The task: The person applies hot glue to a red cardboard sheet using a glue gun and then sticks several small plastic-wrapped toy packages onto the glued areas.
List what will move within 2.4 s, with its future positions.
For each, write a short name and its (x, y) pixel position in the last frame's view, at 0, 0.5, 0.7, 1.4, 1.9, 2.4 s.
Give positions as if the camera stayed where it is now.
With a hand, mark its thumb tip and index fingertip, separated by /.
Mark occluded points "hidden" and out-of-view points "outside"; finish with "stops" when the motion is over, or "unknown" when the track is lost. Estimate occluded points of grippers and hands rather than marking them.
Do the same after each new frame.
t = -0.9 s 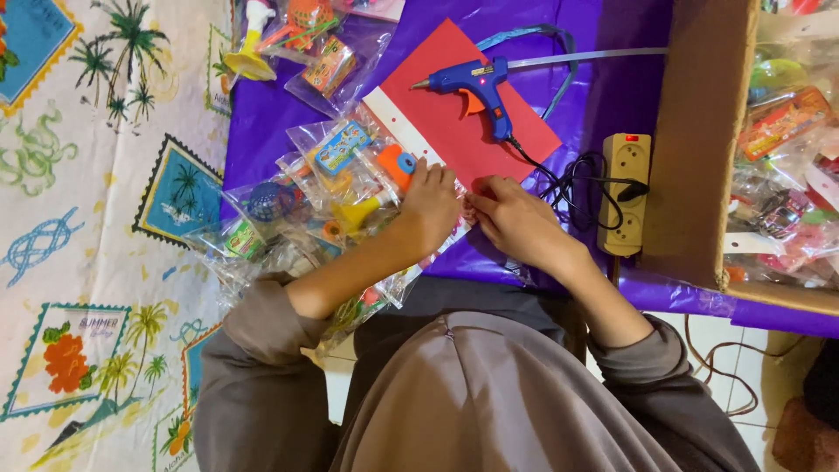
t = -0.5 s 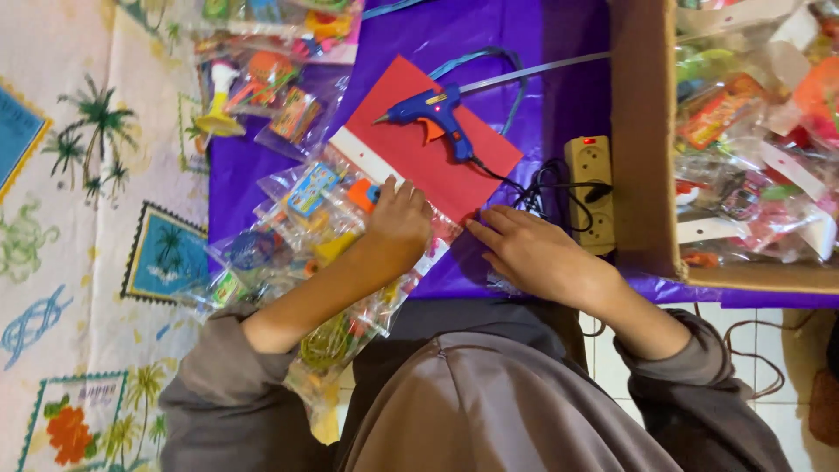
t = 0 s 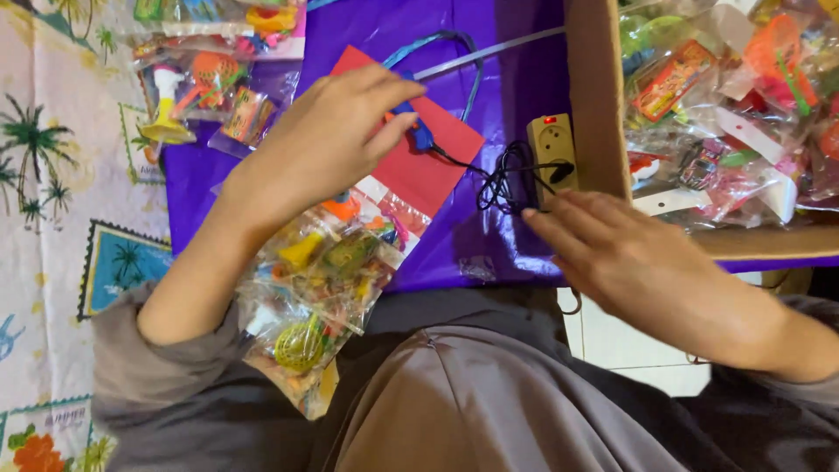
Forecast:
clear toy packet with orange scoop and white header: (773, 58) (773, 58) (773, 58) (773, 58) (802, 72) (833, 66)
left hand: (411, 119)/(420, 88) (586, 148)/(640, 48) (599, 160)/(635, 66) (563, 160)/(635, 78) (560, 159)/(636, 78) (561, 166)/(627, 80)
right hand: (555, 265)/(528, 212) (676, 60)/(660, 6) (645, 109)/(628, 40) (680, 118)/(667, 78) (661, 120)/(651, 56) (689, 80)/(751, 116)

